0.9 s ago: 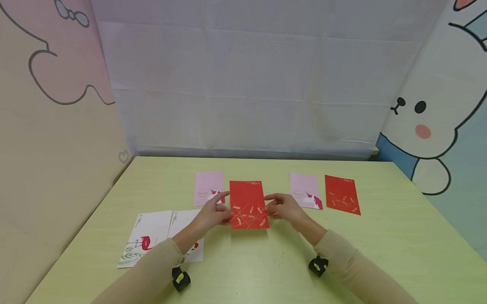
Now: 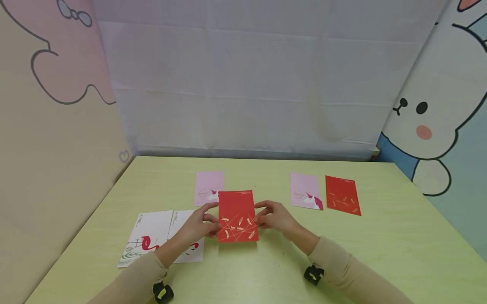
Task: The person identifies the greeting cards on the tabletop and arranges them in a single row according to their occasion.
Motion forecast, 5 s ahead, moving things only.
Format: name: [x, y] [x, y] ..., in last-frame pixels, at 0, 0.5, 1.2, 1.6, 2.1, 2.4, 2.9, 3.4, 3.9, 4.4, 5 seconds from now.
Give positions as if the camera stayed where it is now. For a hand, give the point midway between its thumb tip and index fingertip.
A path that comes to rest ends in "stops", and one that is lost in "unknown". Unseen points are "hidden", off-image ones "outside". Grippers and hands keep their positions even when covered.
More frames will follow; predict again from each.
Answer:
red greeting card with gold pattern: [237, 216] [236, 225] [234, 230] stops
left hand: [220, 215] [218, 221] [217, 226] [218, 228] [218, 228] [217, 227] [224, 219] [240, 213] [257, 210] [269, 209] [289, 209]
right hand: [254, 214] [252, 219] [250, 224] [249, 225] [249, 226] [249, 225] [257, 213] [274, 202] [288, 199] [301, 195] [322, 190]

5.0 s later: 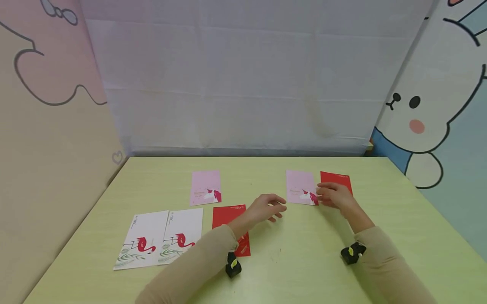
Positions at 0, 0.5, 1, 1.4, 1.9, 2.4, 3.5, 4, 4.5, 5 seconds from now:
red greeting card with gold pattern: [338, 182] [338, 182] [338, 182] [338, 182] [338, 182] [338, 189] [335, 197] [335, 198] [324, 199] [317, 201]
left hand: [285, 206] [302, 205] [319, 204] [330, 198] [331, 197] [331, 196] [328, 202] [326, 202] [312, 198] [304, 199]
right hand: [317, 186] [339, 186] [357, 188] [360, 190] [358, 192] [357, 195] [352, 206] [348, 203] [339, 201] [332, 201]

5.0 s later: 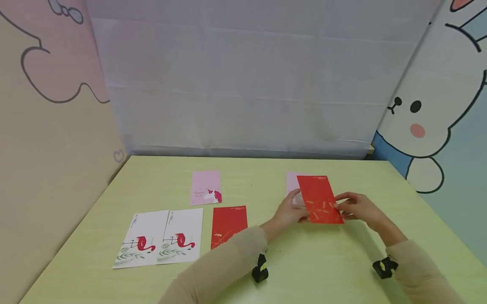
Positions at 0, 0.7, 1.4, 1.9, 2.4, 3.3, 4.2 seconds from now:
red greeting card with gold pattern: [320, 199] [305, 203] [290, 207] [279, 212] [270, 222] [268, 228] [267, 230]
left hand: [305, 200] [290, 203] [273, 206] [261, 212] [252, 220] [250, 228] [251, 229]
right hand: [333, 203] [320, 204] [305, 209] [294, 214] [285, 221] [283, 226] [282, 229]

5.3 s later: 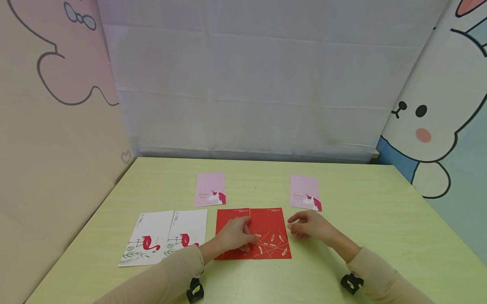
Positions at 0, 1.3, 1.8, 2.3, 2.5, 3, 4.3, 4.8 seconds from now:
left hand: [255, 228] [290, 189] [291, 186] [290, 185] [291, 185] [291, 188] [296, 192] [292, 191]
right hand: [288, 225] [333, 187] [334, 185] [331, 186] [330, 187] [326, 192] stops

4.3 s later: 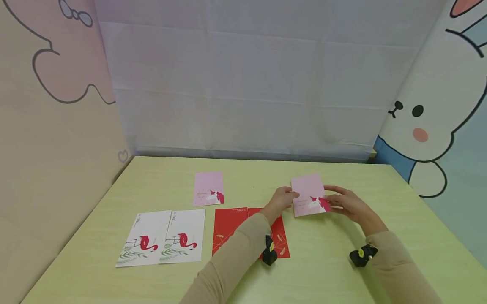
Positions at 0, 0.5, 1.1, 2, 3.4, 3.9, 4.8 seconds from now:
pink unicorn greeting card: [310, 195] [308, 194] [305, 194] [316, 213] [318, 228] stops
left hand: [294, 191] [291, 191] [287, 192] [297, 208] [301, 226] [301, 227] [301, 222]
right hand: [324, 192] [323, 193] [321, 194] [332, 213] [332, 228] [332, 230] [335, 214]

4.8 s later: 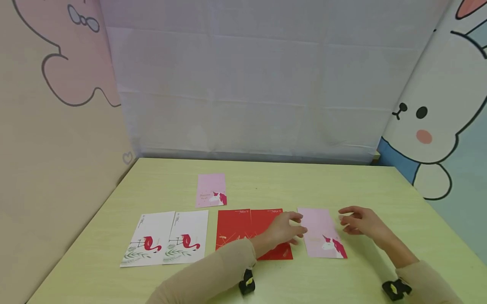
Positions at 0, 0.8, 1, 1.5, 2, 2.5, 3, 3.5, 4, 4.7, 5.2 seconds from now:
pink unicorn greeting card: [212, 190] [212, 190] [212, 190] [212, 190] [212, 190] [212, 190] [214, 189] [216, 189] [226, 187] [244, 187] [259, 192]
left hand: [303, 224] [230, 174] [210, 173] [191, 181] [190, 183] [192, 183] [192, 184] [199, 186] [207, 186] [224, 185] [239, 189]
right hand: [338, 215] [307, 176] [297, 175] [271, 176] [245, 178] [231, 181] [231, 184] [232, 183] [238, 183] [256, 183] [271, 188]

